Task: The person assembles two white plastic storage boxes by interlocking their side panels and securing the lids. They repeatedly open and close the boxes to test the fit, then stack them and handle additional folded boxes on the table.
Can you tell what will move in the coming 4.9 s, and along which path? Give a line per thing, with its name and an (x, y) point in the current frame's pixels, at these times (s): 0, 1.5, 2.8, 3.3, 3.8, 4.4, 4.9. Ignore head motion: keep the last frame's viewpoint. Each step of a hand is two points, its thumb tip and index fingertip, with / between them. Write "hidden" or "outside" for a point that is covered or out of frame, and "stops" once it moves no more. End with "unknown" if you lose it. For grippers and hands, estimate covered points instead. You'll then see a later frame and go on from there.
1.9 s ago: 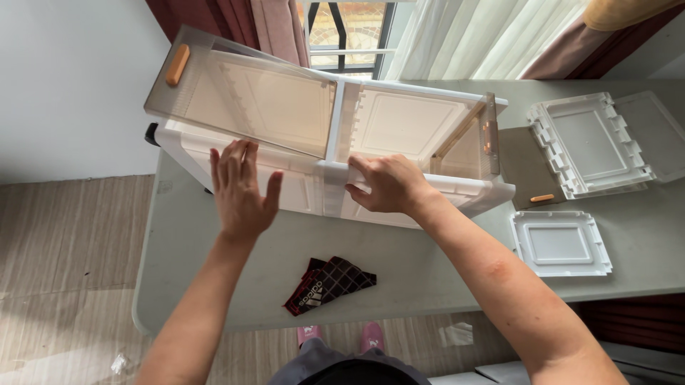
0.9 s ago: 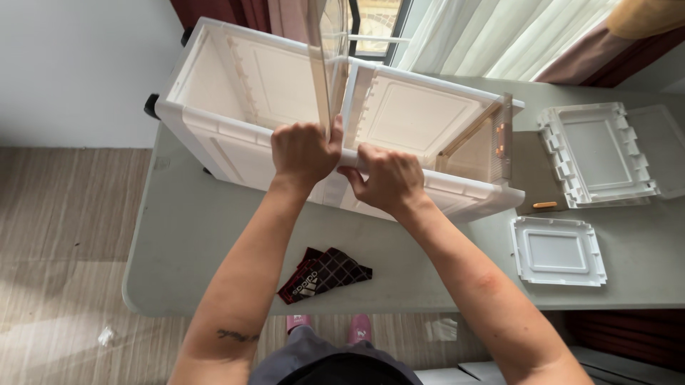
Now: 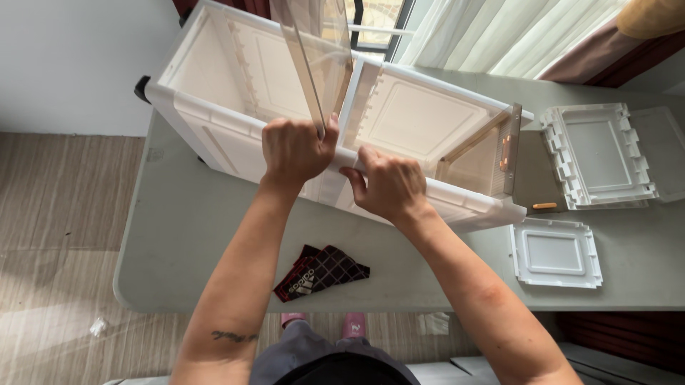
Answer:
white plastic storage box with black wheels: (253, 102) (250, 93) (237, 99) (223, 105) (212, 145) (238, 153) (255, 151)
white plastic storage box without wheels: (433, 144) (441, 154) (428, 160) (417, 169) (415, 186) (427, 179) (425, 167)
left hand: (332, 116)/(313, 146) (317, 108)/(296, 136) (323, 131)/(295, 149) (299, 137)/(262, 153) (299, 88)/(254, 125) (314, 51)/(282, 95) (302, 61)/(291, 84)
right hand: (346, 172)/(364, 165) (352, 185)/(377, 180) (363, 193)/(386, 177) (404, 201)/(442, 198) (424, 160)/(464, 155) (435, 111)/(462, 113) (428, 91)/(449, 107)

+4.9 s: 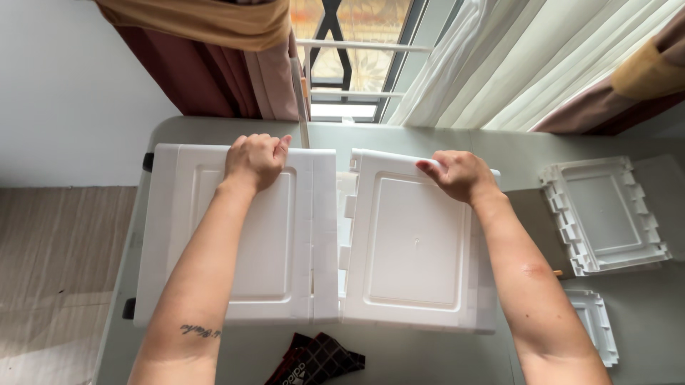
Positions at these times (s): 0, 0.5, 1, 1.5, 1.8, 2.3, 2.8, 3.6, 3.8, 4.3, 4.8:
white plastic storage box with black wheels: (240, 233) (246, 244) (244, 229) (247, 222) (243, 221) (237, 218) (241, 220) (255, 216) (263, 214) (246, 217) (227, 209)
white plastic storage box without wheels: (420, 240) (411, 250) (415, 235) (405, 233) (411, 239) (416, 233) (409, 233) (427, 217) (431, 215) (423, 224) (437, 231)
left hand: (286, 139)/(277, 158) (288, 165)/(264, 134) (334, 318)/(317, 243) (313, 314)/(325, 257) (310, 312)/(324, 254) (308, 305)/(319, 249) (309, 303)/(311, 252) (202, 302)/(132, 279) (212, 293)/(191, 274) (195, 278)/(163, 274) (106, 238)/(127, 254)
right hand: (418, 164)/(441, 174) (417, 175)/(428, 162) (375, 275)/(389, 243) (349, 306)/(361, 276) (352, 305)/(367, 279) (376, 303)/(389, 273) (358, 298)/(369, 269) (442, 304)/(470, 291) (440, 301)/(465, 293) (453, 294)/(468, 293) (478, 273)/(494, 271)

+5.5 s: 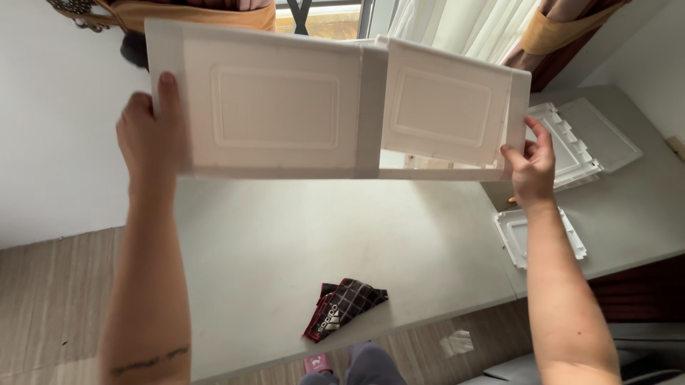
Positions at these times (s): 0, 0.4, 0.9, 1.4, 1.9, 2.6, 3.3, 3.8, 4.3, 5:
white plastic storage box with black wheels: (273, 104) (281, 69) (281, 68) (275, 107) (243, 116) (190, 127) (216, 183) (213, 190) (210, 194) (203, 189)
white plastic storage box without wheels: (452, 111) (450, 84) (451, 72) (447, 80) (436, 110) (406, 113) (378, 164) (373, 167) (370, 169) (368, 164)
left hand: (169, 74)/(166, 119) (187, 36)/(185, 74) (201, 66)/(187, 74) (212, 196)/(181, 115) (121, 157)/(117, 142) (30, 139)/(41, 128) (102, 199)/(109, 195) (107, 218)/(101, 219) (222, 205)/(196, 192) (309, 215)/(308, 181)
right hand: (505, 147)/(525, 118) (506, 110)/(519, 85) (517, 101)/(515, 68) (521, 109)/(519, 85) (527, 120)/(528, 95) (509, 98)/(506, 78) (453, 148)/(447, 131) (445, 151)/(438, 140) (391, 169)/(384, 166) (304, 214)/(304, 203)

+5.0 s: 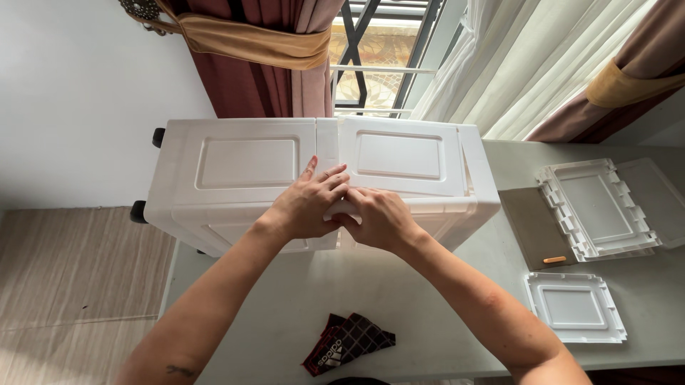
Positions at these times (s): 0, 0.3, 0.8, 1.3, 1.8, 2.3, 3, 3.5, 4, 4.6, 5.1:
white plastic storage box without wheels: (413, 180) (416, 179) (416, 183) (415, 180) (418, 181) (420, 180) (422, 182) (426, 177) (427, 177) (432, 182) (433, 184)
left hand: (342, 222)/(346, 187) (342, 220)/(347, 190) (345, 221)/(351, 192) (352, 226)/(350, 200) (355, 226)/(355, 202) (360, 227)/(355, 203) (360, 231)/(355, 206) (362, 228)/(353, 201) (362, 224)/(352, 200) (363, 227)/(353, 204) (365, 230)/(352, 206)
right hand: (339, 221)/(341, 211) (340, 219)/(345, 205) (340, 220)/(347, 209) (356, 225)/(358, 209) (358, 222)/(365, 211) (361, 221)/(366, 210) (363, 225)/(369, 213) (365, 219)/(370, 208) stops

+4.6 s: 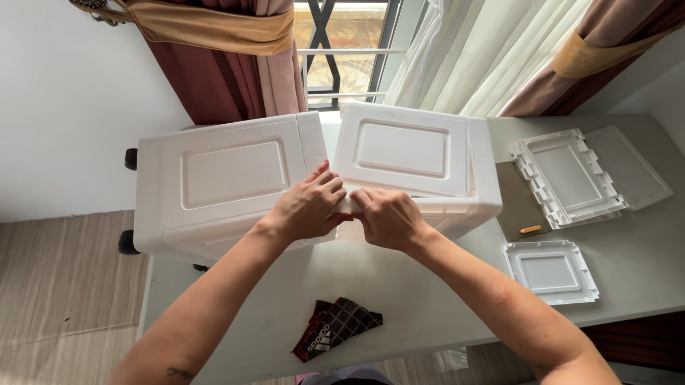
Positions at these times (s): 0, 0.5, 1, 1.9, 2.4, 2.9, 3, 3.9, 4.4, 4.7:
white plastic storage box with black wheels: (231, 187) (233, 184) (240, 177) (243, 197) (255, 215) (266, 209) (267, 206) (256, 191) stops
white plastic storage box without wheels: (415, 169) (416, 170) (412, 170) (420, 193) (420, 213) (416, 201) (414, 196) (398, 162) stops
left hand: (350, 218)/(337, 196) (351, 222)/(336, 199) (352, 220)/(346, 190) (238, 241)/(166, 230) (198, 218)/(148, 212) (200, 204)/(180, 216) (202, 201)/(180, 213) (243, 213)/(212, 202) (313, 239)/(293, 221) (321, 238)/(310, 222)
right hand: (355, 211)/(359, 201) (354, 213)/(358, 203) (355, 215)/(356, 196) (351, 201)/(393, 196) (361, 163)/(378, 154) (362, 141)/(370, 130) (366, 144)/(374, 127) (403, 228)/(416, 217) (401, 224)/(399, 215) (404, 214)/(398, 204)

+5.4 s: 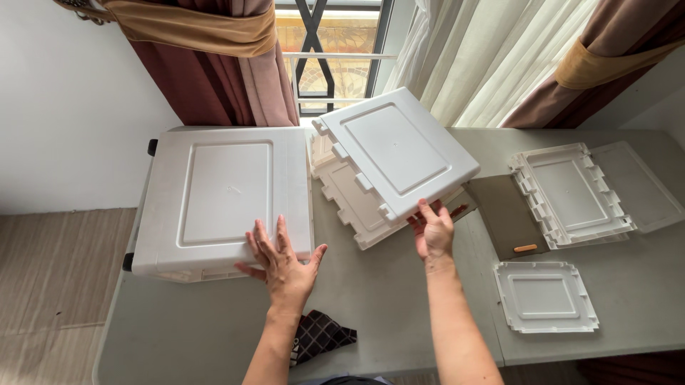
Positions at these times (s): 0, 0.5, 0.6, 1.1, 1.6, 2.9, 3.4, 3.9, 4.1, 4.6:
white plastic storage box without wheels: (394, 163) (404, 155) (406, 153) (417, 179) (405, 206) (402, 205) (395, 197) (400, 182) (401, 170) (418, 181)
left hand: (325, 252)/(281, 220) (306, 256)/(284, 218) (300, 259)/(280, 221) (308, 255)/(276, 224) (338, 253)/(322, 222) (344, 253)/(317, 235) (323, 236)/(320, 242) (347, 195)/(313, 182) (376, 195)/(341, 181) (415, 241)/(377, 206)
right hand: (423, 200)/(426, 190) (447, 183)/(451, 173) (453, 181)/(462, 173) (486, 203)/(485, 190) (482, 241)/(476, 234) (461, 246)/(475, 221) (470, 209)/(467, 187) (474, 182)/(479, 169) (469, 186)/(474, 181) (454, 221)/(463, 210)

